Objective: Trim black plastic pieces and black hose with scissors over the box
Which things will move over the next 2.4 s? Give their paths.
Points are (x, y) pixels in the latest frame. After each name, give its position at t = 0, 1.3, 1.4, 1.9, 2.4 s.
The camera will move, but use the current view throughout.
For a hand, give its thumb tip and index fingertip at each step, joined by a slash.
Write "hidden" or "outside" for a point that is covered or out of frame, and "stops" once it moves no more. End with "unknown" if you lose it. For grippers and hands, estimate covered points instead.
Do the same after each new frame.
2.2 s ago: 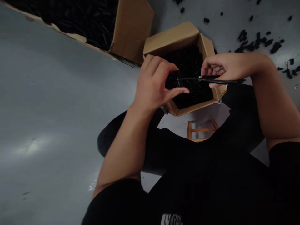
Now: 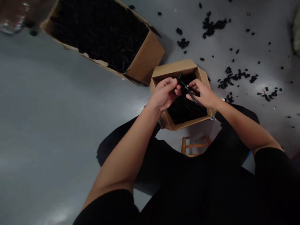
black scissors: (189, 90) (186, 100) (186, 101) (187, 101) (190, 103)
short black hose piece: (179, 79) (180, 94) (181, 93) (183, 95) (181, 99)
left hand: (181, 78)/(172, 86) (180, 97)/(174, 96) (181, 96)/(175, 96) (185, 98)/(174, 97) (182, 101)/(179, 99)
right hand: (184, 97)/(187, 89) (185, 105)/(185, 98) (184, 105)/(185, 98) (184, 107)/(188, 102) (185, 107)/(190, 103)

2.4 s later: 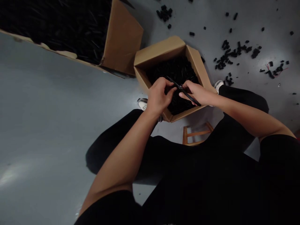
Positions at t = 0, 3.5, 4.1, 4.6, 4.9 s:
black scissors: (183, 90) (222, 52) (189, 63) (170, 67) (168, 67)
short black hose piece: hidden hidden (163, 50) (146, 50) (147, 47)
left hand: (174, 89)/(170, 87) (171, 86)/(173, 80) (166, 52)/(161, 62) (144, 48)/(137, 60) (145, 46)/(140, 58)
right hand: (177, 96)/(183, 91) (223, 55)/(219, 55) (189, 72)/(186, 66) (166, 79)/(170, 70) (161, 79)/(170, 70)

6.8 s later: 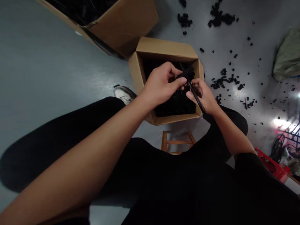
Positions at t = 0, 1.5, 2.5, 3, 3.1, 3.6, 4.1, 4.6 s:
black scissors: (192, 88) (200, 86) (218, 65) (210, 67) (209, 68) (191, 78) (189, 77) (196, 81)
short black hose piece: (185, 74) (170, 79) hidden hidden hidden hidden hidden hidden
short black hose piece: hidden hidden hidden hidden (188, 69) (185, 56) (183, 59) (185, 62)
left hand: (188, 80)/(179, 77) (171, 86)/(172, 79) unknown
right hand: (184, 94)/(188, 86) (192, 94)/(196, 84) (222, 70)/(213, 62) (204, 70)/(211, 69) (198, 71)/(208, 70) (179, 84)/(186, 76) (180, 80)/(183, 75) (188, 80)/(191, 81)

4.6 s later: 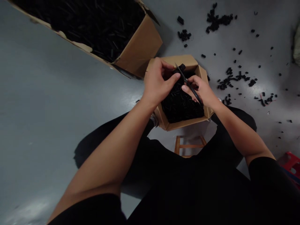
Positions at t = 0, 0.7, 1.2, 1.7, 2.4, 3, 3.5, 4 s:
black scissors: (188, 84) (190, 91) hidden hidden hidden hidden (203, 99) (204, 93)
short black hose piece: (179, 70) (178, 79) hidden hidden hidden hidden hidden hidden
left hand: (180, 71)/(171, 70) (180, 76)/(171, 81) (175, 92)/(170, 95) (156, 126)/(152, 130) (167, 116)/(166, 122) (189, 107)/(183, 104) (194, 116)/(197, 113) (202, 108)/(208, 103)
right hand: (178, 86)/(187, 86) (178, 98)/(187, 90) (181, 107)/(187, 97) (156, 147)/(159, 135) (168, 138)/(168, 125) unknown

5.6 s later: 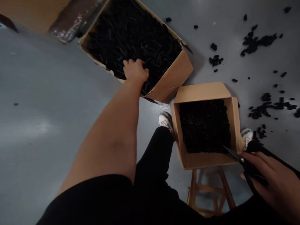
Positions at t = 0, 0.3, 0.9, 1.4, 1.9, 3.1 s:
black scissors: (246, 164) (247, 174) (249, 163) (255, 180) (253, 167) (237, 175)
short black hose piece: hidden (150, 65) (208, 150) (228, 171) (227, 147) (231, 189)
right hand: (248, 173)/(237, 156) (245, 181)/(234, 160) (248, 182)/(235, 156) (256, 203)/(240, 173) (249, 185)/(240, 163) (237, 183)/(233, 177)

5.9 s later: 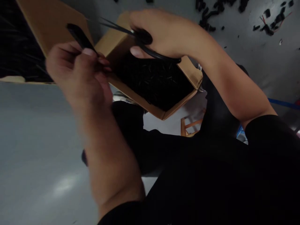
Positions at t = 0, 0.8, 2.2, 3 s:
black scissors: (137, 36) (128, 50) (127, 54) (136, 62)
short black hose piece: (83, 41) (99, 37) (97, 40) (97, 52)
left hand: (86, 49)/(82, 54) (95, 33)/(104, 54) (95, 41)/(99, 53) (89, 48)/(105, 67)
right hand: (132, 48)/(134, 40) (121, 68)/(131, 57) (117, 71)/(130, 59) (129, 80)/(137, 68)

